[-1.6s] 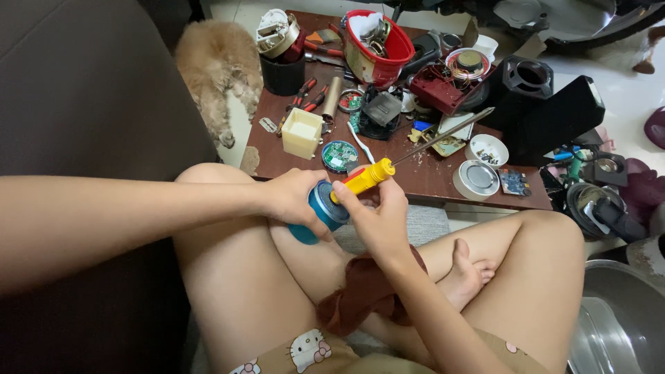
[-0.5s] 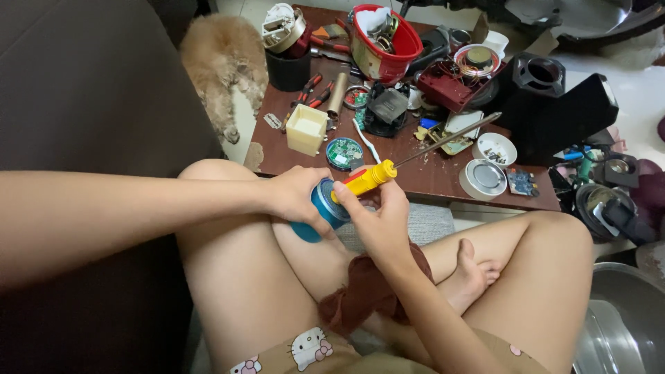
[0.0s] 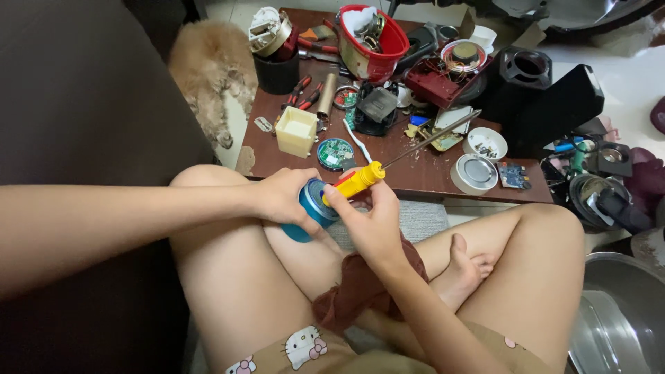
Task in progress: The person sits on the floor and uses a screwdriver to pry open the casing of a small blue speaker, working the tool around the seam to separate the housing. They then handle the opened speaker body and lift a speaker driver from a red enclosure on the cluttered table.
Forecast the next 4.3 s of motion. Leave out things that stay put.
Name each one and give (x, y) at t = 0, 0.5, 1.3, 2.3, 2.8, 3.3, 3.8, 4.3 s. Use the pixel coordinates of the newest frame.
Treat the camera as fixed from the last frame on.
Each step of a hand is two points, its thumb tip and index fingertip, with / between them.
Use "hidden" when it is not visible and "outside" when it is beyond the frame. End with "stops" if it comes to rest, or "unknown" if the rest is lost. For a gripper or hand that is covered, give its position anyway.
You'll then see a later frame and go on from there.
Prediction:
small blue cylindrical speaker: (313, 210) (319, 224) (330, 203) (381, 215) (420, 187) (471, 156) (461, 134) (434, 124)
yellow and red screwdriver: (375, 171) (380, 174) (430, 172) (474, 155) (508, 149) (570, 143) (555, 121) (518, 107)
left hand: (317, 239)/(317, 192) (323, 254)/(327, 204) (333, 170)/(341, 198) (390, 237)/(379, 198) (427, 209)/(419, 168) (469, 185)/(471, 136) (461, 164)/(463, 116) (434, 155)/(439, 105)
right hand: (329, 190)/(343, 180) (334, 192)/(349, 181) (375, 170)/(383, 161) (448, 150)/(447, 154) (483, 133)/(479, 148) (567, 121)/(520, 135) (527, 99)/(508, 115) (476, 98)/(472, 101)

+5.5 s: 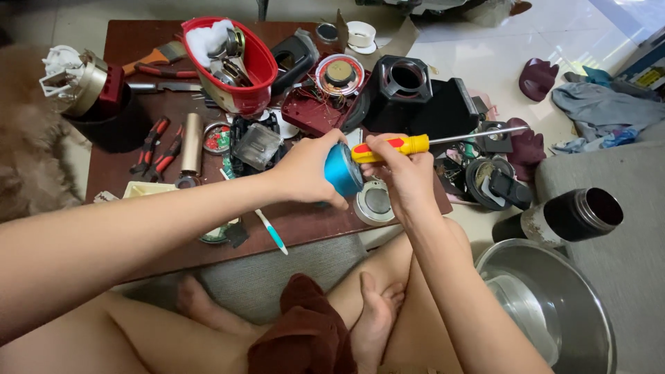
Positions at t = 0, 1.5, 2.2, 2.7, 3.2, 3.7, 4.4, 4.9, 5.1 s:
small blue cylindrical speaker: (341, 171) (278, 237) (259, 298) outside outside (127, 370) (121, 360) (108, 363) (127, 360)
yellow and red screwdriver: (420, 143) (408, 201) (362, 255) (363, 254) (363, 255) (352, 263) (302, 273) (293, 272) (275, 292)
left hand: (344, 208)/(344, 146) (288, 285)/(282, 201) (269, 347)/(267, 256) outside/(124, 355) outside outside/(168, 323) outside/(160, 310) outside/(138, 307) outside/(158, 307)
right hand: (374, 139)/(371, 140) (351, 199)/(347, 192) (284, 281)/(284, 263) (291, 277)/(293, 262) (290, 276)/(292, 261) (273, 288)/(274, 266) (218, 313)/(222, 278) (205, 315)/(205, 289) (187, 339)/(191, 308)

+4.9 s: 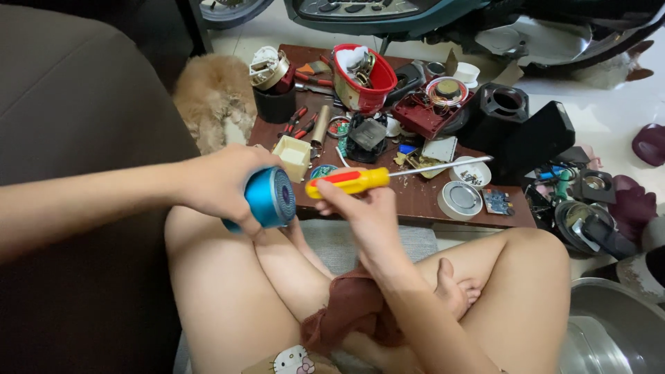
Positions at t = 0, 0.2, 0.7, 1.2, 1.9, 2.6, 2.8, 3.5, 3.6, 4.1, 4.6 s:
small blue cylindrical speaker: (265, 198) (274, 201) (242, 207) (226, 203) (304, 167) (308, 190) (298, 181) (317, 178) (306, 177) (308, 173) (298, 179)
yellow and red screwdriver: (381, 178) (368, 185) (384, 189) (407, 187) (422, 197) (386, 197) (404, 191) (415, 186) stops
left hand: (261, 240)/(284, 178) (268, 243)/(293, 183) (234, 254)/(269, 189) (213, 255)/(258, 189) (326, 153)/(306, 152) (332, 169)/(331, 192) (321, 165)/(309, 184) (327, 164)/(309, 171) (323, 164)/(305, 169) (327, 163)/(313, 173) (324, 170)/(303, 168)
right hand: (323, 187)/(324, 178) (313, 193)/(315, 184) (333, 199)/(332, 193) (353, 191)/(352, 186) (376, 184)/(380, 175) (347, 190)/(344, 185) (368, 179)/(357, 177) (381, 173)/(372, 172) (379, 174)/(371, 171) (379, 175)/(371, 174) (383, 176)/(375, 174)

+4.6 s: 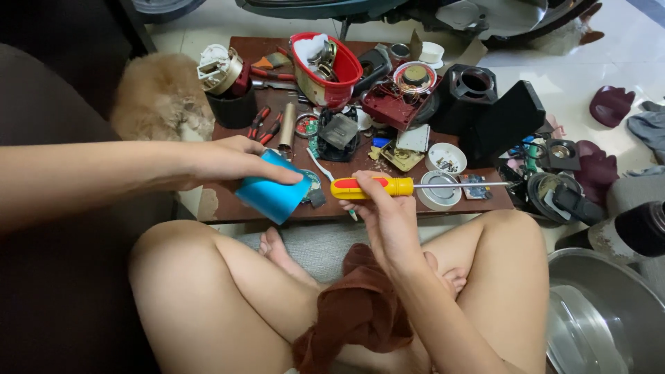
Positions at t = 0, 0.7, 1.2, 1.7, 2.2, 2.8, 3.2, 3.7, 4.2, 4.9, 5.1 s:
small blue cylindrical speaker: (273, 188) (288, 210) (297, 213) (308, 217) (285, 227) (287, 210) (287, 219) (282, 224) (273, 224) (271, 219) (264, 223)
yellow and red screwdriver: (405, 186) (354, 197) (361, 202) (357, 200) (311, 210) (328, 193) (318, 214) (312, 211) (312, 212) (317, 208) (313, 213)
left hand: (300, 178)/(277, 174) (310, 180)/(315, 201) (276, 211)/(262, 199) (302, 256)/(310, 195) (280, 271)/(293, 212) (275, 260)/(290, 203) (277, 263)/(288, 205) (273, 268)/(286, 212) (265, 274)/(277, 217) (265, 270)/(279, 210) (259, 275)/(279, 211)
right hand: (365, 177)/(357, 175) (311, 200)/(308, 197) (317, 206)/(315, 199) (321, 202)/(317, 205) (315, 199)/(308, 204) (339, 182)/(330, 179) (324, 192)/(310, 200) (322, 191)/(309, 199) (322, 190)/(308, 198) (331, 188)/(317, 193) (325, 191)/(309, 196)

